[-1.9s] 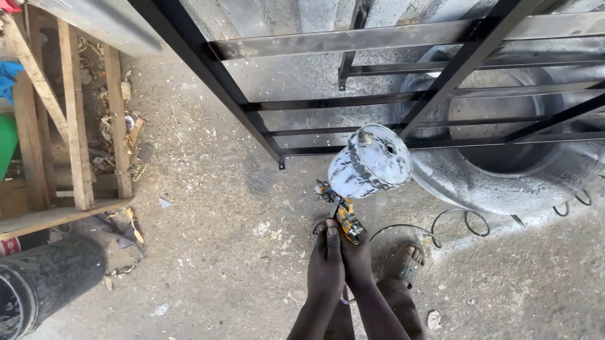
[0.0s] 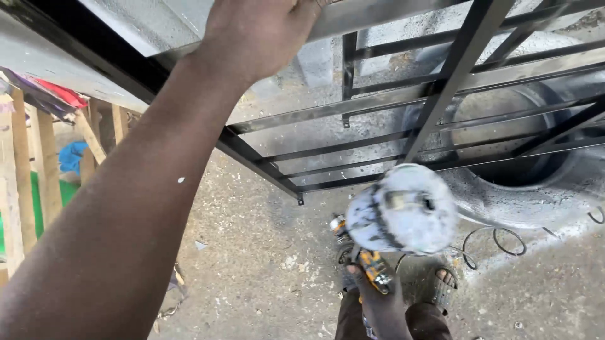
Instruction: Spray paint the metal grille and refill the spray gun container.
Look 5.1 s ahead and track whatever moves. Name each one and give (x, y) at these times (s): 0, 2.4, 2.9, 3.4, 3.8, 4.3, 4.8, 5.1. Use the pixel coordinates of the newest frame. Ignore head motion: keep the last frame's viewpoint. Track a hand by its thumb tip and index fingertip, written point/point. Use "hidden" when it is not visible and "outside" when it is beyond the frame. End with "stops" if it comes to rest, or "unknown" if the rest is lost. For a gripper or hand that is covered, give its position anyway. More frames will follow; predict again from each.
orange spray gun with white paint cup: (380, 236) (425, 244) (361, 231) (512, 255) (475, 250) outside outside outside
right hand: (354, 268)/(360, 255) (358, 274)/(372, 260) (329, 266)/(336, 253) (421, 272)/(431, 286) (436, 265)/(444, 266) outside outside outside/(581, 226)

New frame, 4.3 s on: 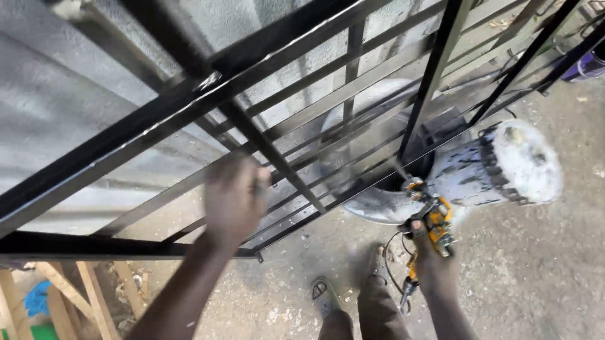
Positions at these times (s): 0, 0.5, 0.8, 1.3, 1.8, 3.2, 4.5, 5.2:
orange spray gun with white paint cup: (452, 191) (460, 165) (391, 189) (457, 181) (445, 193) (580, 94) (602, 80) outside
left hand: (259, 164)/(257, 173) (297, 57)/(287, 78) (300, 60)/(293, 96) (298, 68)/(292, 108) (303, 60)/(292, 96) (333, 56)/(343, 76) outside outside/(450, 7)
right hand: (415, 225)/(409, 234) (425, 207)/(420, 205) (381, 229)/(379, 232) (428, 217)/(422, 220) (429, 224)/(421, 220) (557, 132)/(543, 143) (589, 113)/(573, 127) outside

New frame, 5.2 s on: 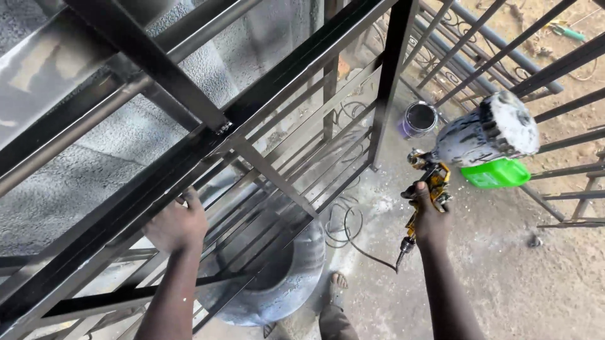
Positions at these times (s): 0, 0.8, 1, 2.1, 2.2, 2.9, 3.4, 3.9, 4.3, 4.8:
orange spray gun with white paint cup: (450, 159) (397, 190) (436, 161) (428, 150) (462, 134) (414, 174) (422, 155) (470, 137) (371, 186) (267, 263)
left hand: (187, 196)/(184, 214) (187, 192)/(177, 213) (187, 190)/(165, 199) (194, 193)/(174, 203) (194, 192)/(174, 203) (199, 191)/(194, 223) (213, 223)/(197, 210) (235, 243)/(195, 214) (232, 250)/(201, 225) outside/(103, 326)
right hand: (420, 185)/(415, 191) (388, 223)/(383, 229) (411, 191)/(404, 198) (405, 190)/(403, 185) (426, 173)/(424, 171) (396, 219)/(390, 217) (406, 200)/(398, 205) (434, 178)/(425, 182) (361, 235)/(360, 240) (271, 316)/(275, 317)

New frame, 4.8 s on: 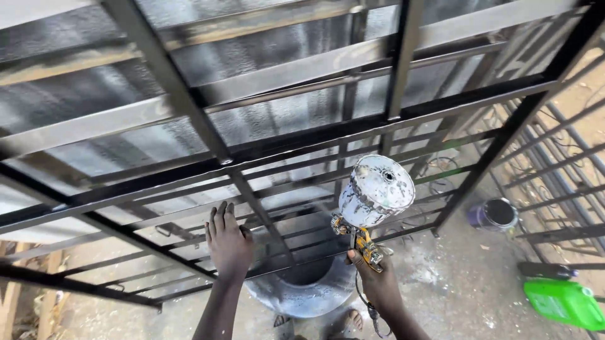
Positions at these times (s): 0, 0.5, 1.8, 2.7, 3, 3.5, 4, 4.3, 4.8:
orange spray gun with white paint cup: (363, 217) (364, 218) (415, 239) (269, 267) (246, 278) (172, 288) (247, 288) (239, 290) (185, 292)
left hand: (241, 234)/(231, 208) (215, 233)/(208, 203) (225, 237)/(210, 203) (92, 255)/(93, 226) (98, 254)/(96, 224) (91, 255)/(93, 225) (96, 254)/(95, 223) (95, 254)/(95, 223) (90, 255)/(94, 224)
right hand: (350, 252)/(348, 259) (343, 252)/(341, 251) (375, 263)/(369, 268) (236, 295)/(245, 292) (209, 302)/(216, 308) (147, 321)/(162, 314) (211, 310)/(223, 315) (200, 311)/(212, 312) (159, 325)/(165, 323)

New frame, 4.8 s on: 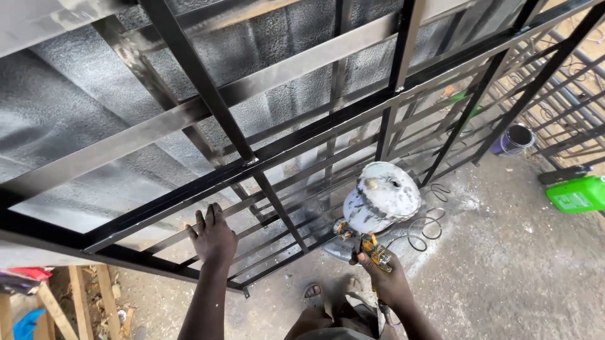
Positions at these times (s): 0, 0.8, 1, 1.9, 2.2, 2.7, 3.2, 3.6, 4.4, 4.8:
orange spray gun with white paint cup: (369, 223) (379, 209) (330, 236) (216, 289) (232, 287) (305, 278) (231, 294) (287, 277) (318, 242) (246, 241)
left hand: (223, 232)/(214, 203) (222, 234)/(221, 214) (144, 196)/(140, 196) (126, 152)/(96, 124) (129, 154)/(96, 125) (139, 157)/(95, 125) (140, 156)/(96, 123) (140, 157)/(96, 124) outside outside
right hand: (361, 254)/(355, 256) (363, 243)/(359, 247) (319, 267)/(315, 270) (198, 333)/(218, 312) (217, 329)/(221, 327) (271, 311)/(281, 314) (216, 338)/(241, 323) (256, 313)/(257, 312) (274, 292)/(288, 267) (213, 307)/(219, 280)

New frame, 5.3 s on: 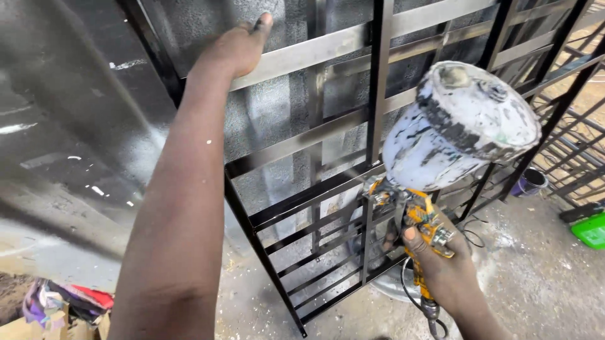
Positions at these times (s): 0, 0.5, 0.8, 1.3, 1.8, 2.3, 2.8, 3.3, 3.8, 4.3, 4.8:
orange spray gun with white paint cup: (425, 176) (368, 191) (445, 160) (418, 192) (409, 209) (455, 195) (444, 198) (476, 160) outside (529, 131) (562, 106)
left hand: (270, 12)/(249, 25) (269, 13)/(250, 25) (272, 14)/(251, 24) (273, 17)/(249, 25) (271, 19)/(246, 24) (273, 20)/(247, 26) (274, 20)/(246, 24) (315, 2)/(291, 13) outside/(286, 5) outside/(280, 5) outside
right hand: (405, 230)/(402, 199) (363, 248)/(352, 229) (417, 215)/(410, 201) (395, 248)/(391, 217) (391, 258)/(394, 226) (429, 240)/(427, 221) (416, 246)/(417, 218) (452, 208)/(446, 191) (565, 145)/(551, 149) (512, 175)/(497, 167) (541, 148)/(528, 143)

